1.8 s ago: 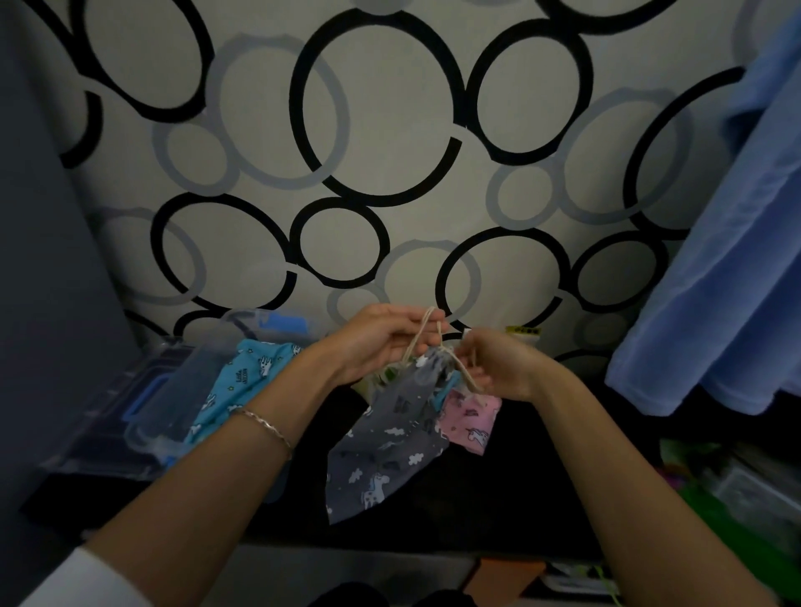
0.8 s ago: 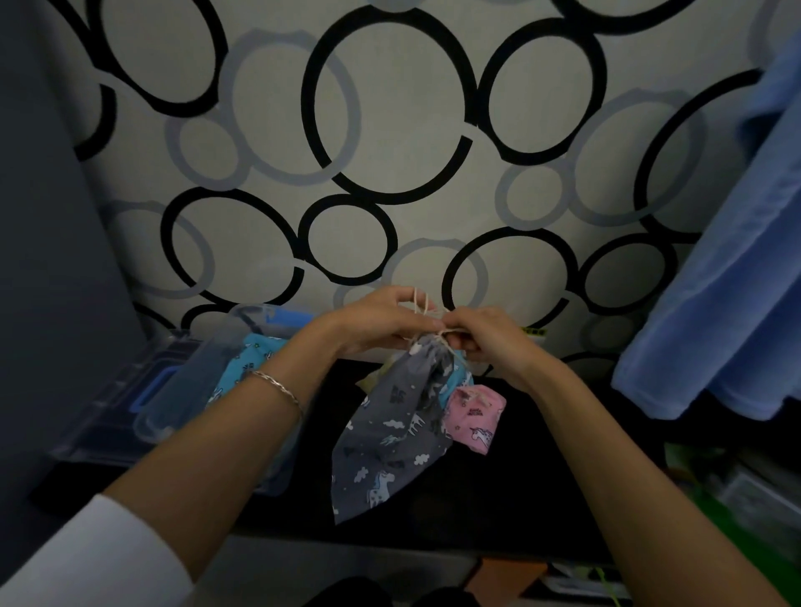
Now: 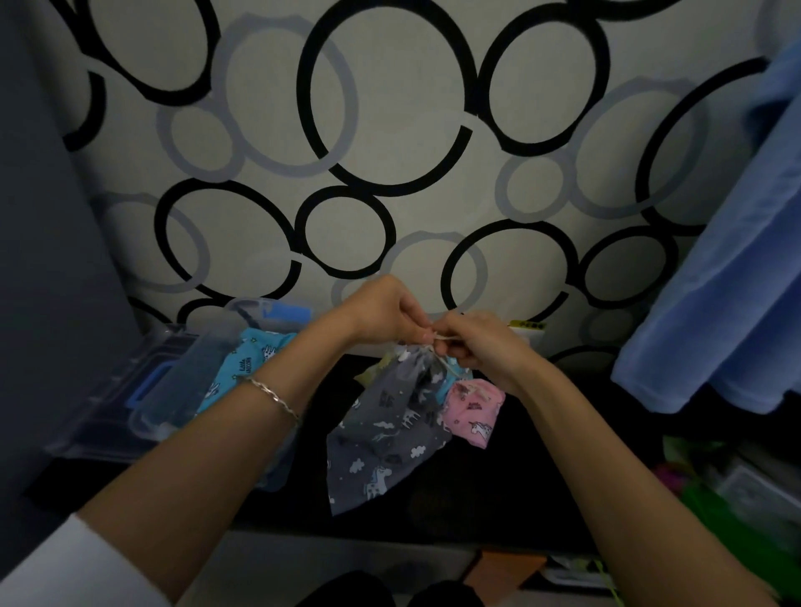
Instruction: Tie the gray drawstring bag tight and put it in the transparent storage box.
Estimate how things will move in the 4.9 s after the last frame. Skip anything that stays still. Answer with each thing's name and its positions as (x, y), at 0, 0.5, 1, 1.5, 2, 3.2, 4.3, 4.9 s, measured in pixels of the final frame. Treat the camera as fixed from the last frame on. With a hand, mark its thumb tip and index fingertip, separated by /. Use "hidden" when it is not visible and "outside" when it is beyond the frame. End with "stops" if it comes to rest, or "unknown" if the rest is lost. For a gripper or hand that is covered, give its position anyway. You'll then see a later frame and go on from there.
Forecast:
gray unicorn-print drawstring bag: (386, 428) (387, 427) (384, 428) (388, 431) (396, 438) (402, 440) (405, 442) (395, 449)
left hand: (433, 342)/(432, 330) (375, 329)/(381, 322) (439, 334)/(443, 305) (436, 333)/(433, 342) (439, 339)/(427, 352) (435, 332)/(437, 345) (429, 331)/(430, 340) (435, 338)/(436, 350)
right hand: (434, 330)/(429, 344) (445, 314)/(430, 325) (436, 307)/(432, 335) (435, 322)/(435, 331) (432, 339)/(431, 347) (429, 330)/(437, 342) (454, 346)/(459, 360) (450, 367)/(460, 374)

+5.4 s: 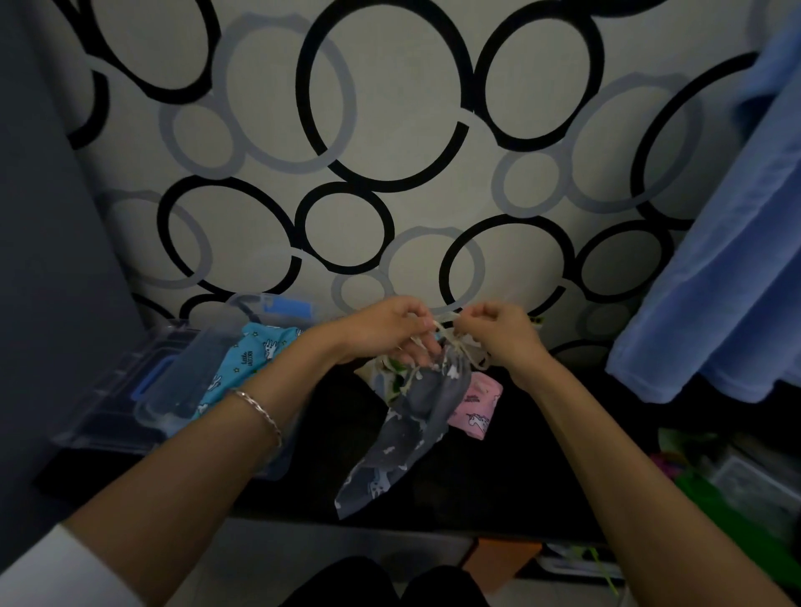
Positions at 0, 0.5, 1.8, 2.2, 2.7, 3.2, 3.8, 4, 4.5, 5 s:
gray unicorn-print drawstring bag: (408, 428) (391, 435) (391, 431) (393, 432) (391, 433) (392, 430) (400, 433) (398, 435) stops
left hand: (434, 321)/(434, 331) (444, 312)/(441, 292) (440, 326)/(438, 340) (442, 325)/(431, 348) (437, 321)/(441, 330) (435, 322)/(441, 330) (447, 336)/(444, 342) (444, 333)/(447, 338) (438, 321)/(445, 332) (439, 327)/(440, 344)
right hand: (457, 325)/(460, 324) (433, 337)/(424, 343) (440, 336)/(434, 345) (445, 338)/(451, 343) (441, 326)/(444, 322) (437, 328)/(438, 331) (450, 331)/(444, 335) (446, 339)/(447, 328) stops

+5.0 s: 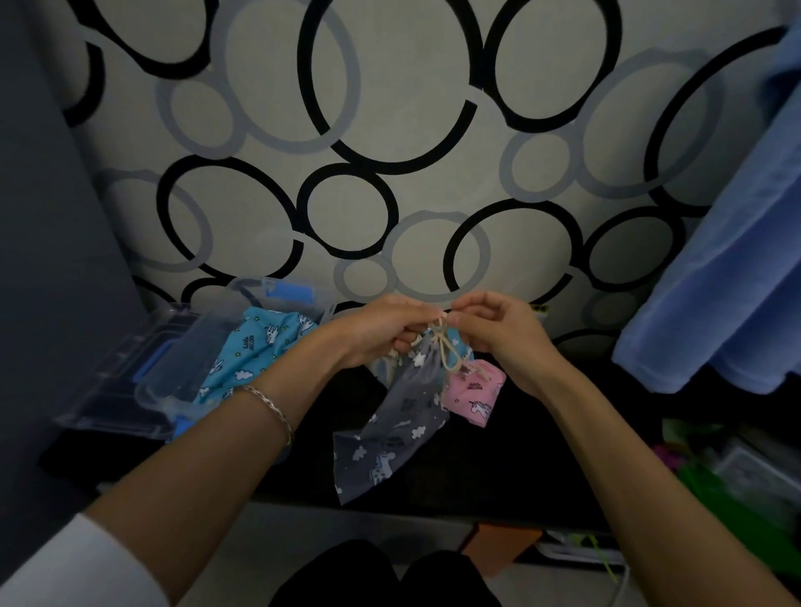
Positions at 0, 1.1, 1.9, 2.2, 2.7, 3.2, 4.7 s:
gray unicorn-print drawstring bag: (396, 422) (396, 421) (393, 421) (404, 416) (395, 423) (380, 322) (256, 344)
left hand: (443, 313)/(444, 330) (442, 313)/(435, 330) (412, 313)/(410, 327) (426, 364)/(422, 359) (400, 313)/(410, 325) (364, 414)/(363, 354) (283, 316)/(269, 320)
right hand: (447, 321)/(450, 312) (447, 319)/(449, 319) (474, 337)/(478, 351) (461, 297)/(457, 308) (421, 383)/(404, 364) (392, 216)/(380, 214) (224, 358)/(233, 362)

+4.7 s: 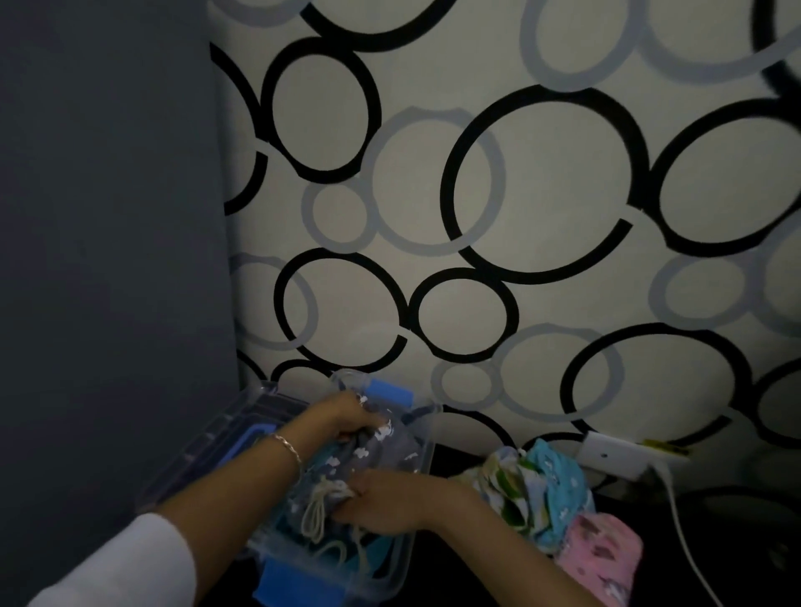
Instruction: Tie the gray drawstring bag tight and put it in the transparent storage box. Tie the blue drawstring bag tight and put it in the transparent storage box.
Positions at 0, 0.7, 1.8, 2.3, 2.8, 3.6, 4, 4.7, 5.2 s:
blue unicorn-print drawstring bag: (561, 488) (561, 488) (561, 488) (561, 488) (558, 485) (584, 470) (587, 501) (568, 585) (542, 567)
green and yellow fruit-print bag: (511, 492) (511, 492) (511, 492) (511, 492) (537, 506) (572, 511) outside outside outside
left hand: (384, 425)/(370, 429) (343, 459)/(339, 451) (356, 527)/(360, 499) (335, 558)/(341, 509) (511, 474)/(509, 494) (545, 534)/(558, 530) (598, 510)/(554, 426) (570, 523)/(564, 558) (560, 521)/(554, 546)
right hand: (335, 494)/(352, 510) (398, 420)/(398, 413) (354, 482)/(334, 423) (339, 483)/(328, 430) (588, 497)/(579, 490) (621, 478)/(607, 469) (635, 512)/(611, 499) (640, 538)/(616, 526) (590, 578)/(590, 578)

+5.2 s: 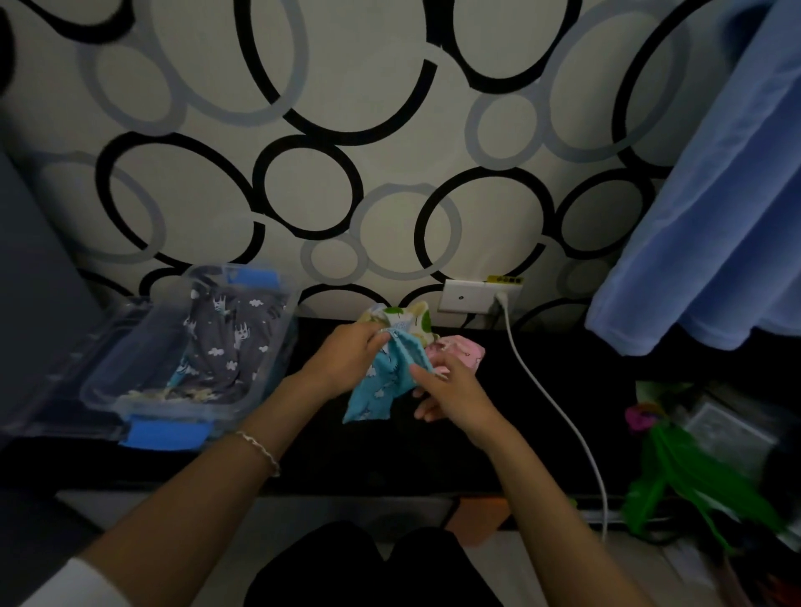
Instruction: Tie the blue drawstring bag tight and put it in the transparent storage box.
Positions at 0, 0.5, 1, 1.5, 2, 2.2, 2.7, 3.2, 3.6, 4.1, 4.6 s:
blue unicorn-print drawstring bag: (388, 375) (401, 383) (402, 369) (389, 394) (401, 409) (407, 416) (383, 419) (400, 417) (398, 423) (404, 425) (395, 422)
left hand: (389, 335)/(385, 353) (371, 352)/(374, 366) (318, 313)/(329, 321) (414, 295)/(428, 308) (373, 299)/(384, 315) (402, 311)/(408, 324) (404, 337)/(399, 320) (409, 364)/(406, 377) (411, 364)/(405, 375) (408, 358)/(415, 368) (408, 352)/(417, 366)
right hand: (412, 367)/(417, 370) (459, 364)/(455, 369) (516, 358)/(512, 356) (423, 330)/(434, 300) (432, 347)/(413, 344) (412, 358)/(408, 364) (405, 348)/(402, 365) (417, 380)/(405, 371) (413, 382)/(404, 377) (414, 367)/(418, 358) (408, 364)/(409, 369)

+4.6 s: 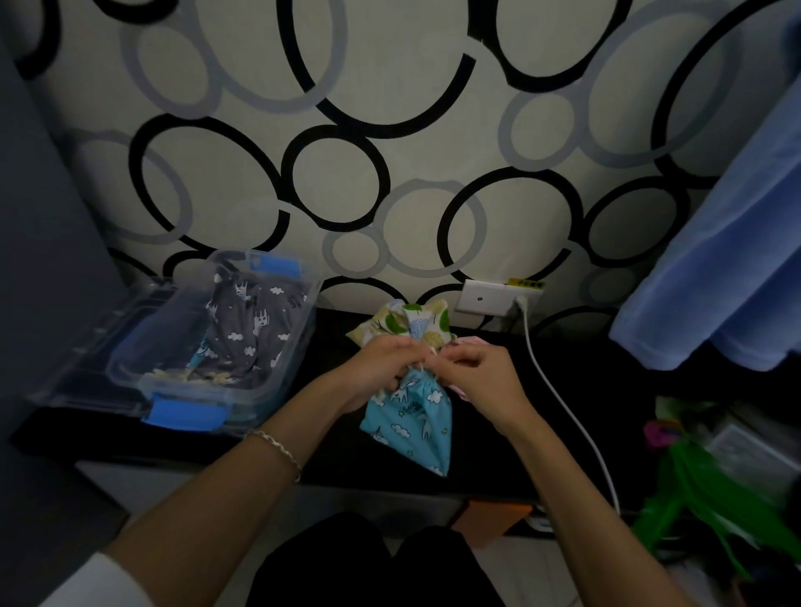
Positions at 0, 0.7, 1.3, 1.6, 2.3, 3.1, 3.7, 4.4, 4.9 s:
blue unicorn-print drawstring bag: (412, 419) (436, 412) (426, 402) (433, 399) (447, 440) (440, 446) (441, 419) (399, 394) (404, 387)
left hand: (429, 350)/(437, 364) (418, 348)/(412, 367) (432, 362)/(420, 370) (446, 363)/(443, 343) (446, 377)/(446, 380) (452, 375)/(459, 383) (453, 366)/(458, 368) (407, 354)/(404, 364) (416, 345)/(413, 349)
right hand: (428, 362)/(430, 367) (473, 349)/(461, 365) (460, 349)/(452, 352) (451, 339)/(440, 345) (453, 356)/(444, 356) (445, 353)/(439, 357) (455, 338)/(446, 335) (477, 361)/(480, 367) (437, 348)/(422, 345)

